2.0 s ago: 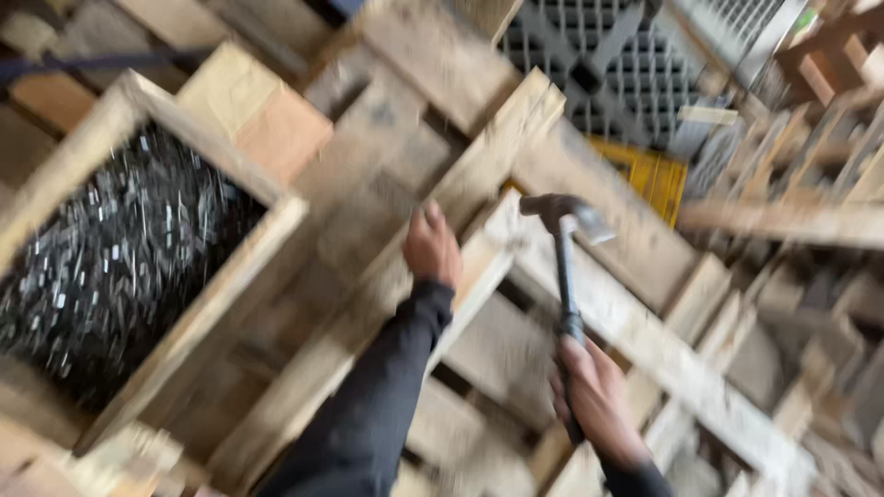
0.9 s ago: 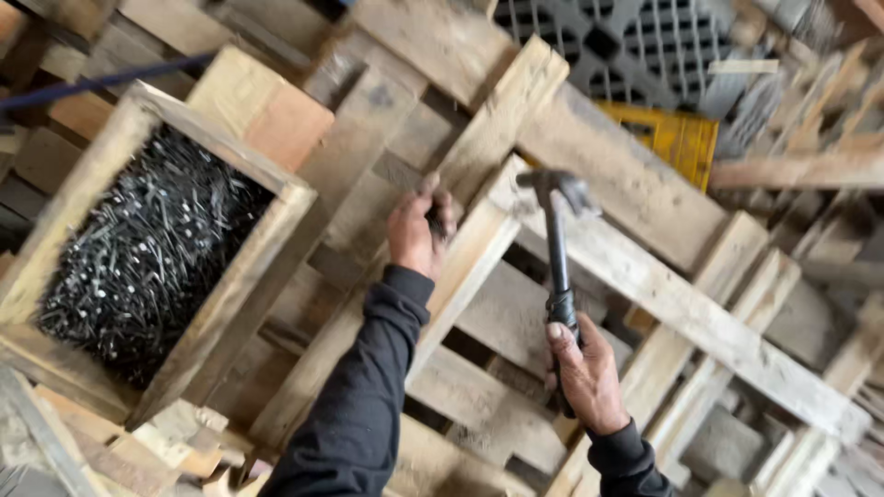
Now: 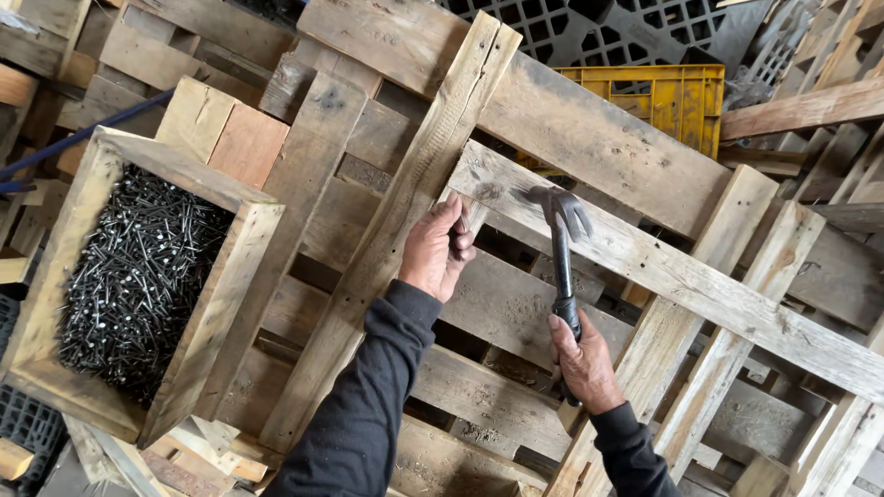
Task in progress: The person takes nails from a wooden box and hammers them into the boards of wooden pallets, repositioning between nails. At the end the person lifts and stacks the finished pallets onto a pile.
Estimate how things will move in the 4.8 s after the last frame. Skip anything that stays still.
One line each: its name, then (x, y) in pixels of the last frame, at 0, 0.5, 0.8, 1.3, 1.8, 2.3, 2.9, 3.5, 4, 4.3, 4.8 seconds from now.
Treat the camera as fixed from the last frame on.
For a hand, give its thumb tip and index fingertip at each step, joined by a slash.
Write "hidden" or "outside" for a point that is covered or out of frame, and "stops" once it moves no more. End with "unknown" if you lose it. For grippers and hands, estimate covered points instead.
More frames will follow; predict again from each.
claw hammer with black grip: (562, 269) (559, 273) (553, 264) (558, 253) (558, 255) (695, 291) (608, 220) (556, 257) (543, 254) (554, 261) (567, 267)
handful of dark nails: (459, 235) (480, 184) (487, 187) (409, 175) (411, 175) (415, 174) (420, 173) (436, 227) (453, 226) (457, 202) (432, 172)
left hand: (450, 196)/(458, 215) (490, 181)/(486, 172) (496, 185)/(500, 172) (416, 168)/(417, 176) (420, 171)/(420, 171) (423, 168)/(431, 184) (421, 163)/(418, 161) (424, 202)/(433, 197) (436, 198)/(449, 200) (446, 167)/(449, 178) (453, 162)/(451, 174)
right hand: (553, 321)/(553, 325) (554, 334)/(552, 337) (547, 321)/(549, 327) (566, 302)/(563, 311) (568, 300)/(568, 314) (606, 309)/(601, 315) (598, 283)/(581, 302) (551, 328)/(541, 321) (542, 310)/(539, 321) (541, 310)/(540, 309) (553, 316)/(552, 308)

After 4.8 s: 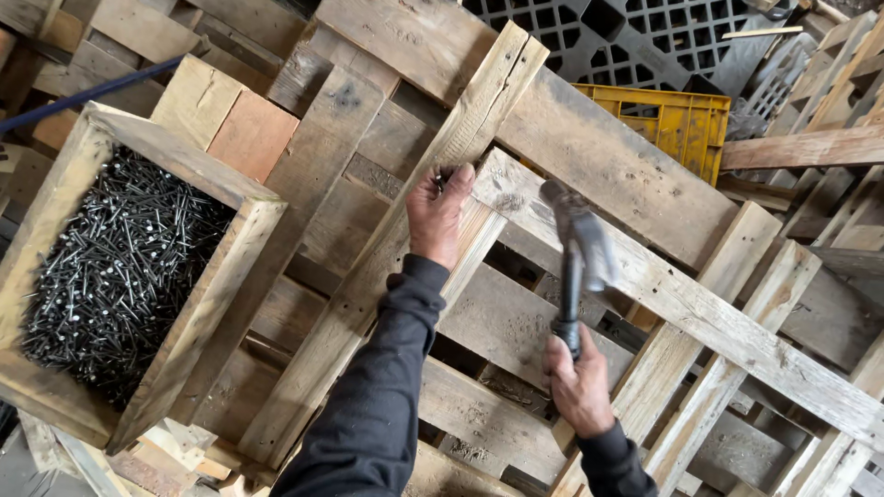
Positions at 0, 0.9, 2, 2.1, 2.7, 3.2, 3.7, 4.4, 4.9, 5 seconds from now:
claw hammer with black grip: (570, 287) (650, 263) outside (743, 282) (573, 254) (549, 252) (573, 264) (615, 382) (589, 401) (654, 398)
handful of dark nails: (442, 179) (476, 185) (427, 176) (429, 179) (429, 184) (428, 179) (398, 186) (623, 177) (608, 204) (611, 208)
left hand: (465, 171)/(462, 183) (489, 177)/(486, 171) (432, 172)/(426, 172) (438, 176)/(433, 179) (440, 179)/(432, 187) (439, 177)/(430, 183) (395, 156)/(393, 164) (640, 183)/(622, 191) (624, 221)/(610, 220) (628, 220)/(610, 219)
right hand: (554, 336)/(551, 326) (627, 346)/(601, 328) (844, 320)/(785, 285) (634, 290)/(622, 282) (573, 290)/(559, 305) (549, 288)/(551, 309) (577, 354)/(567, 360) (630, 443)/(643, 443) (616, 470)/(618, 469) (676, 469)/(666, 470)

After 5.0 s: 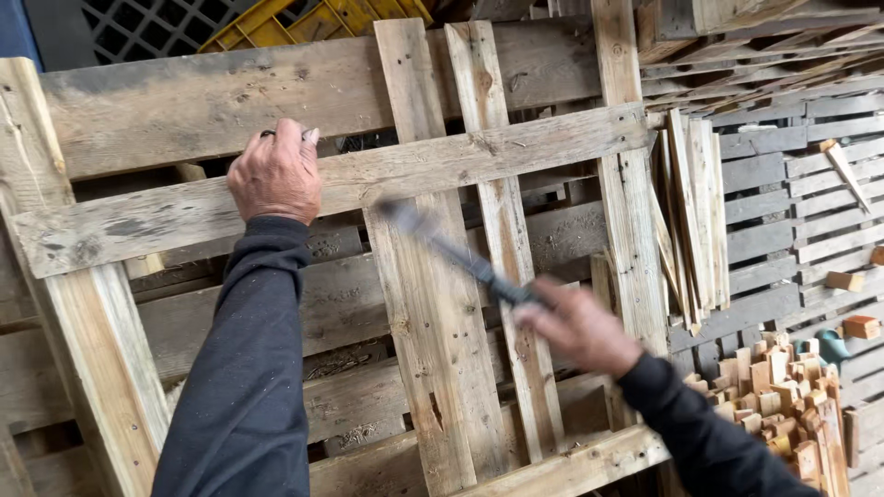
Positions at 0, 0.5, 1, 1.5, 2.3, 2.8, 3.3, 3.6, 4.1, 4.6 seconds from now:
claw hammer with black grip: (467, 260) (646, 175) (550, 219) (430, 296) (475, 247) (472, 243) (470, 241) (474, 241) (494, 244) (485, 236)
handful of dark nails: (287, 134) (262, 137) (235, 141) (277, 150) (358, 181) (366, 215) (355, 193) (357, 204) (362, 181) (378, 177)
left hand: (315, 131)/(300, 144) (314, 140)/(296, 148) (248, 124)/(249, 146) (295, 133)/(294, 141) (357, 180)/(359, 183) (357, 184)/(361, 191) (356, 166)/(358, 174) (344, 173)/(341, 184) (395, 175)/(389, 166) (408, 176)/(402, 170)
right hand: (517, 304)/(524, 306) (641, 217)/(657, 239) (561, 268)/(560, 274) (492, 319)/(513, 303) (476, 300)/(484, 305) (472, 291)/(477, 302) (468, 291)/(474, 301) (472, 292)/(476, 302) (493, 296)/(498, 300) (491, 291)/(502, 293)

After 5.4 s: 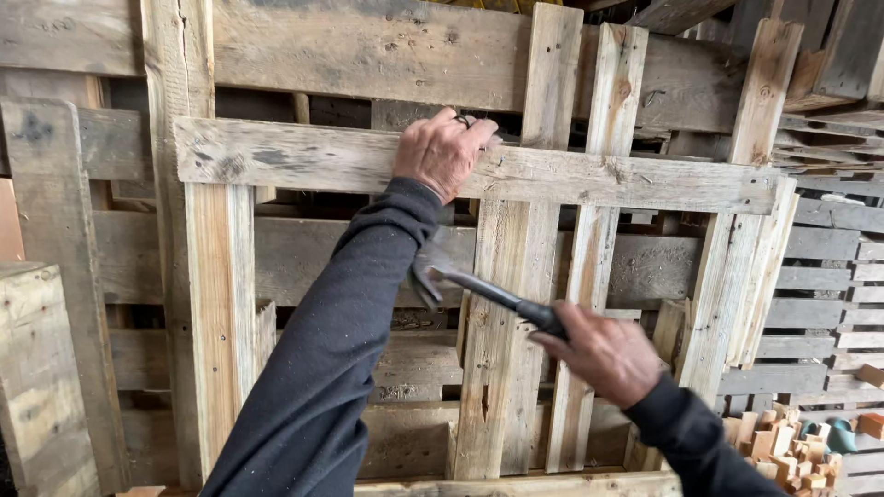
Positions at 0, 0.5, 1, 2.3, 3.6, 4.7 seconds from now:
claw hammer with black grip: (500, 295) (557, 280) outside (643, 210) (575, 252) (813, 316)
handful of dark nails: (464, 121) (460, 115) hidden hidden (497, 166) (433, 94)
left hand: (490, 139)/(482, 135) (474, 110)/(474, 99) (469, 86)/(462, 86) (448, 79)/(441, 49) (519, 177)/(520, 165) (439, 99)/(432, 77)
right hand: (549, 336)/(569, 322) (561, 332)/(561, 339) outside/(856, 310) (624, 291)/(609, 301) (583, 315)/(572, 314) (795, 337)/(732, 321)

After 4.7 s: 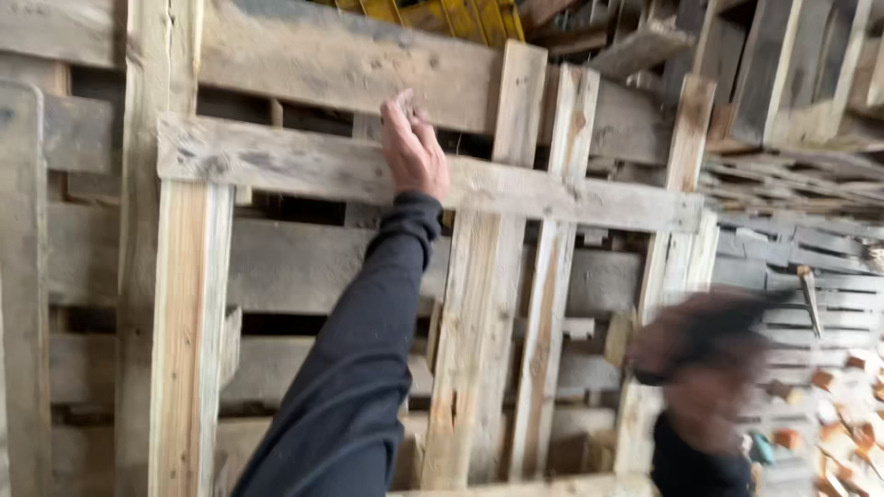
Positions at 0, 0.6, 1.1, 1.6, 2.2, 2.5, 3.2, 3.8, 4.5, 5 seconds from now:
claw hammer with black grip: (732, 318) (570, 269) (639, 271) (669, 288) (634, 293) (675, 307) (645, 279) (865, 343) outside outside
handful of dark nails: (412, 113) (478, 181) (532, 237) (581, 241) (615, 212) (620, 190) (597, 196) (586, 161) (577, 154) (577, 156)
left hand: (417, 118)/(412, 98) (383, 92)/(384, 85) (531, 211)/(548, 212) (590, 211)/(586, 219) (633, 197)/(632, 203) (636, 198)/(627, 198) (607, 208)/(617, 201) (598, 154)/(586, 154) (584, 157)/(578, 146) (581, 156)/(580, 145)
right hand: (719, 336)/(670, 324) (550, 310)/(541, 312) (622, 311)/(610, 306) (658, 324)/(635, 332) (631, 331)/(612, 341) (664, 344)/(638, 347) (647, 327)/(628, 341) (849, 385)/(809, 339) outside/(843, 359) outside/(851, 303)

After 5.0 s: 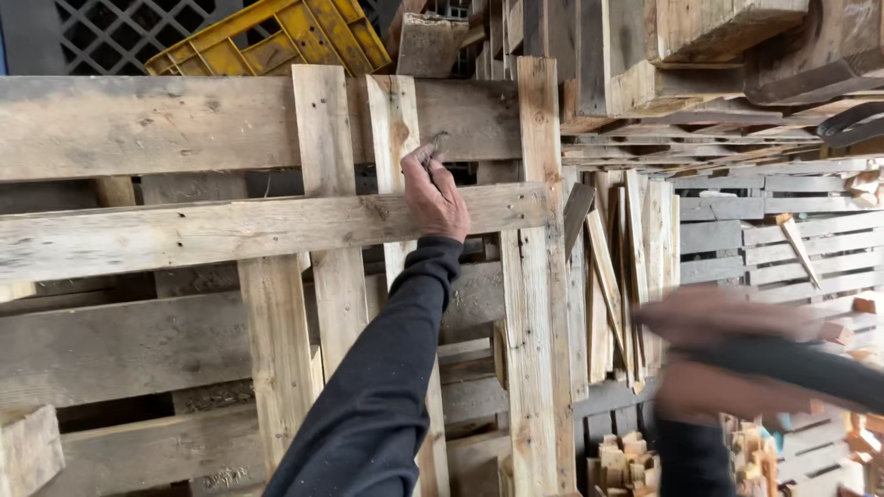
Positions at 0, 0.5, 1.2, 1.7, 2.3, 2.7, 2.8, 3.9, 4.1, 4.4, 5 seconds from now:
claw hammer with black grip: (815, 366) (542, 280) (525, 290) (546, 285) (547, 296) (595, 302) (569, 294) (604, 301) (586, 293) (567, 285) (584, 238)
handful of dark nails: (430, 164) (443, 176) (471, 235) (479, 250) (477, 187) (491, 197) (491, 197) (453, 168) (456, 171) (453, 165) (436, 281)
left hand: (433, 164)/(431, 152) (423, 151)/(440, 149) (467, 227)/(474, 211) (475, 224)/(477, 231) (499, 194)/(498, 194) (510, 205)/(509, 195) (507, 209)/(511, 199) (463, 168)/(459, 155) (463, 161)/(458, 151) (463, 164)/(459, 153) (422, 264)/(432, 267)
right hand: (744, 334)/(702, 286) (535, 321)/(529, 331) (525, 333)/(516, 343) (541, 341)/(525, 348) (537, 337)/(529, 333) (575, 364)/(560, 355) (549, 344)/(541, 344) (600, 331)/(586, 351) (822, 415)/(760, 397) (600, 321)/(582, 330) (575, 282)/(568, 296)

